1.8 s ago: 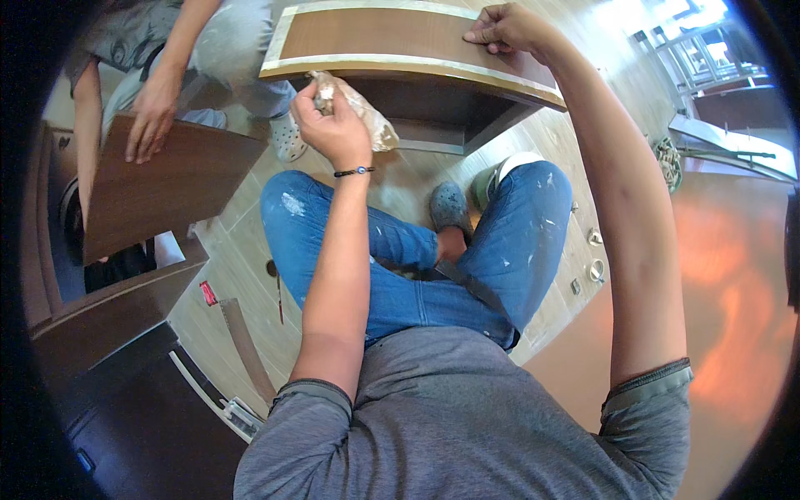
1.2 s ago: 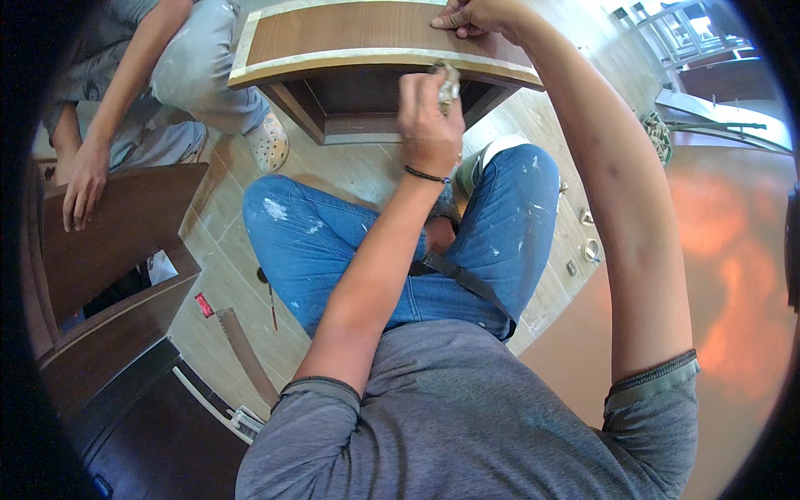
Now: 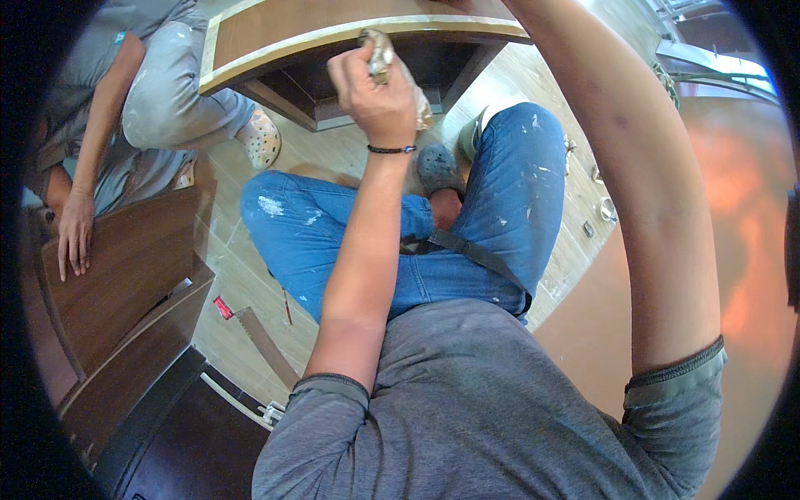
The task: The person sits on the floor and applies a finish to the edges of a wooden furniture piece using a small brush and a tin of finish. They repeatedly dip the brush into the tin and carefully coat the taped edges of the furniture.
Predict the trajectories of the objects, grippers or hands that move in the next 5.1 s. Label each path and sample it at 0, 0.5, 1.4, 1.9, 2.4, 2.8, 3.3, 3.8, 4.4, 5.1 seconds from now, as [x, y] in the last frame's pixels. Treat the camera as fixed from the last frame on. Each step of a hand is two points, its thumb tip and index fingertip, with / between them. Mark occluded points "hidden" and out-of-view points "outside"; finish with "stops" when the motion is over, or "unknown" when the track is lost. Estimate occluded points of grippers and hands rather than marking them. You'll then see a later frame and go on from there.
stained white rag: [392, 69] [474, 47] [253, 108] [339, 87] [441, 52] [490, 47] [530, 71] [401, 176] [391, 202] [542, 138]
left hand: [391, 52]/[376, 45] [473, 58]/[467, 42] [204, 96]/[198, 106] [307, 63]/[290, 67] [448, 51]/[436, 40] [494, 60]/[488, 42] [523, 85]/[529, 73] [384, 134]/[379, 114] [355, 170]/[343, 143] [297, 221]/[299, 210]
right hand: outside outside outside outside outside outside outside outside [401, 225]/[399, 158] [547, 139]/[553, 136]

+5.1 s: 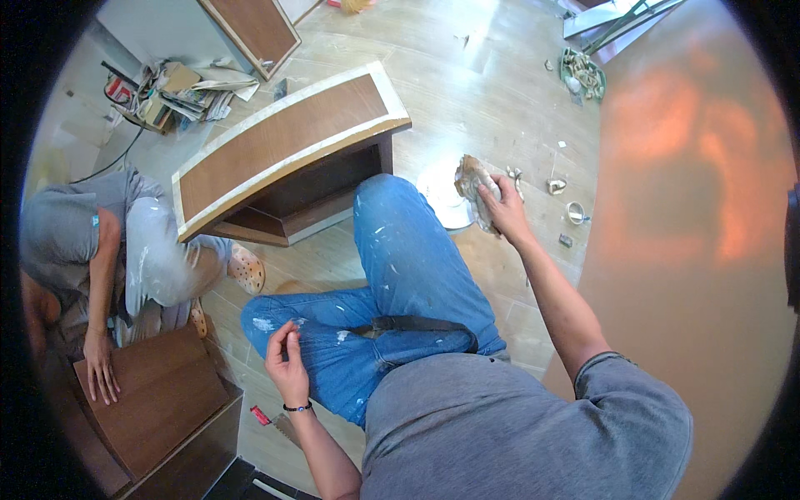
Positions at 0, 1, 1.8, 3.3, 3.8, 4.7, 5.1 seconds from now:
right hand: [479, 186]/[485, 179] [410, 102]/[407, 98] [409, 103]/[410, 105] [410, 100]/[410, 101] [411, 99]/[409, 99] [410, 100]/[411, 97] [410, 106]/[408, 100]

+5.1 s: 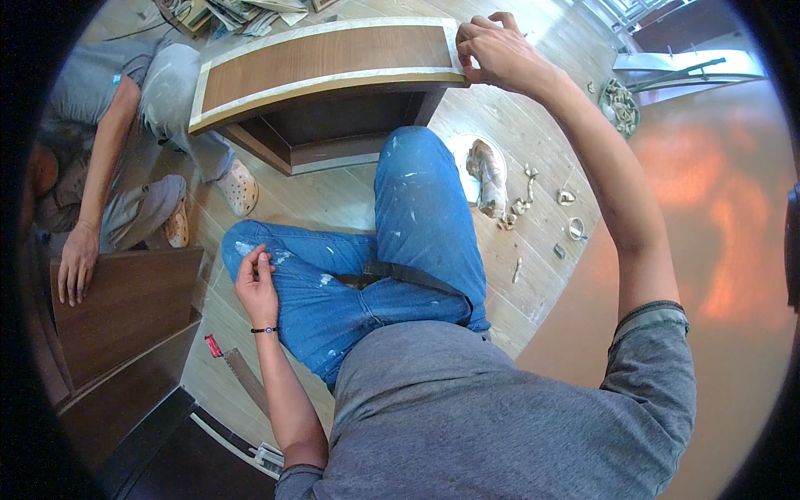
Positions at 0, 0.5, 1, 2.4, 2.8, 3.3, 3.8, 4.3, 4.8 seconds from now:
long strip of masking tape: [322, 79] [322, 79] [322, 79] [322, 79] [322, 79] [327, 76] [377, 68] [281, 90] [326, 79]
left hand: [262, 254]/[264, 245] [262, 254]/[264, 245] [263, 253]/[265, 245] [262, 253]/[263, 244] [262, 252]/[263, 244] [262, 245]/[264, 236] [399, 59]/[402, 48] [417, 67]/[420, 61] [352, 51]/[360, 54]
right hand: [472, 70]/[472, 64] [472, 68]/[475, 60] [475, 65]/[478, 61] [465, 64]/[471, 62] [456, 68]/[464, 62] [450, 60]/[458, 59] [445, 64]/[457, 59] [451, 52]/[457, 52] [501, 129]/[500, 127]

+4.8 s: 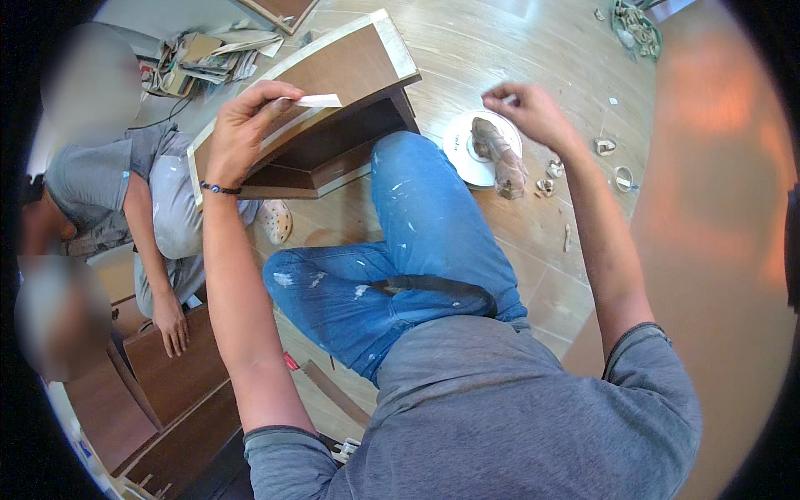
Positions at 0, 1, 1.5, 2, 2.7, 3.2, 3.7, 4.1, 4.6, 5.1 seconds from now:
long strip of masking tape: [294, 120] [145, 195] [89, 274] [102, 298] [107, 259] [141, 299] [113, 198] [133, 111] [499, 10] [608, 116]
left hand: [287, 101]/[297, 97] [70, 256]/[70, 239] unknown
right hand: [486, 103]/[489, 99] [496, 166]/[496, 157] [482, 170]/[482, 160] [388, 157]/[382, 142] [132, 365]/[115, 345] [183, 399]/[157, 374] unknown

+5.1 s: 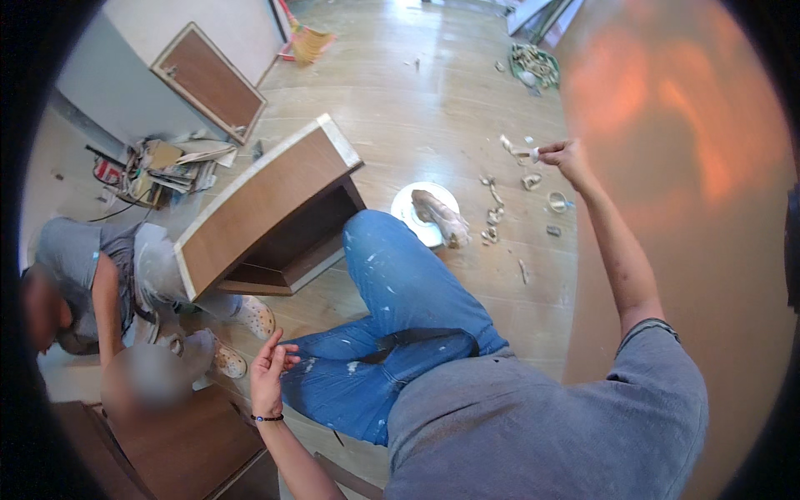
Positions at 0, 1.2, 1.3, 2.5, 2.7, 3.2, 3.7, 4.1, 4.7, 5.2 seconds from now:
long strip of masking tape: [520, 150] [499, 227] [497, 224] [505, 277] [505, 280] [529, 203] hidden hidden hidden hidden
bunch of crumpled tape scraps: [494, 212] [493, 208] [493, 207] [503, 275] [504, 278] [528, 198] hidden hidden hidden hidden
thin red-handled paintbrush: [338, 437] [338, 437] [338, 437] [338, 437] [338, 437] [338, 437] [338, 437] [338, 437] [338, 437] [317, 450]
left hand: [282, 346]/[282, 330] [278, 356]/[277, 351] [278, 356]/[276, 352] [278, 357]/[277, 352] [280, 356]/[278, 350] [280, 356]/[280, 351] [295, 343]/[294, 338] [298, 347]/[296, 342] [270, 428]/[260, 427] [336, 412]/[311, 417]
right hand: [542, 158]/[540, 151] [495, 231]/[498, 227] [495, 228]/[499, 223] [511, 279]/[510, 277] [511, 279]/[509, 279] [544, 195]/[544, 197] [540, 141]/[537, 140] [506, 264]/[505, 263] [492, 184]/[488, 177] [456, 176]/[451, 167]

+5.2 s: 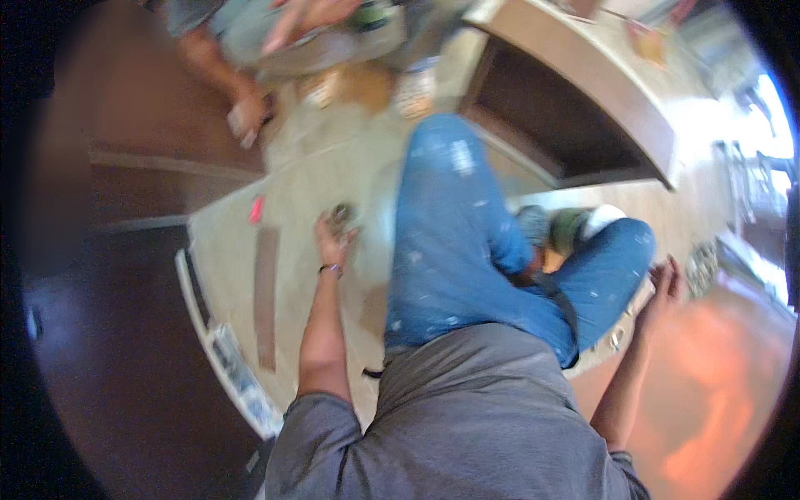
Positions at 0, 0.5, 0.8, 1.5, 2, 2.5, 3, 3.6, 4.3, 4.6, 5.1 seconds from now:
small tin of finish: [340, 217] [325, 216] [316, 174] [578, 204] [605, 226] [720, 245] [717, 252] [719, 225] [745, 132] [723, 152] [699, 147]
thin red-handled paintbrush: [324, 249] [294, 248] [273, 247] [477, 243] [517, 312] [768, 307] [758, 285] [775, 257] hidden [754, 132] [727, 106]
left hand: [349, 234]/[324, 213] [336, 213]/[312, 205] [311, 183]/[278, 164] [569, 225]/[593, 137] [447, 167]/[433, 96] [398, 278]/[394, 276] [409, 263]/[403, 263] [364, 239]/[362, 233] unknown
right hand: [668, 268]/[668, 257] [650, 283]/[650, 275] [599, 242]/[602, 230] [578, 266]/[605, 237] [595, 253]/[627, 220] [715, 234]/[729, 231] [723, 229]/[723, 233] [729, 217]/[727, 223] [732, 136]/[750, 122] [716, 161]/[738, 142] [707, 167]/[731, 140]

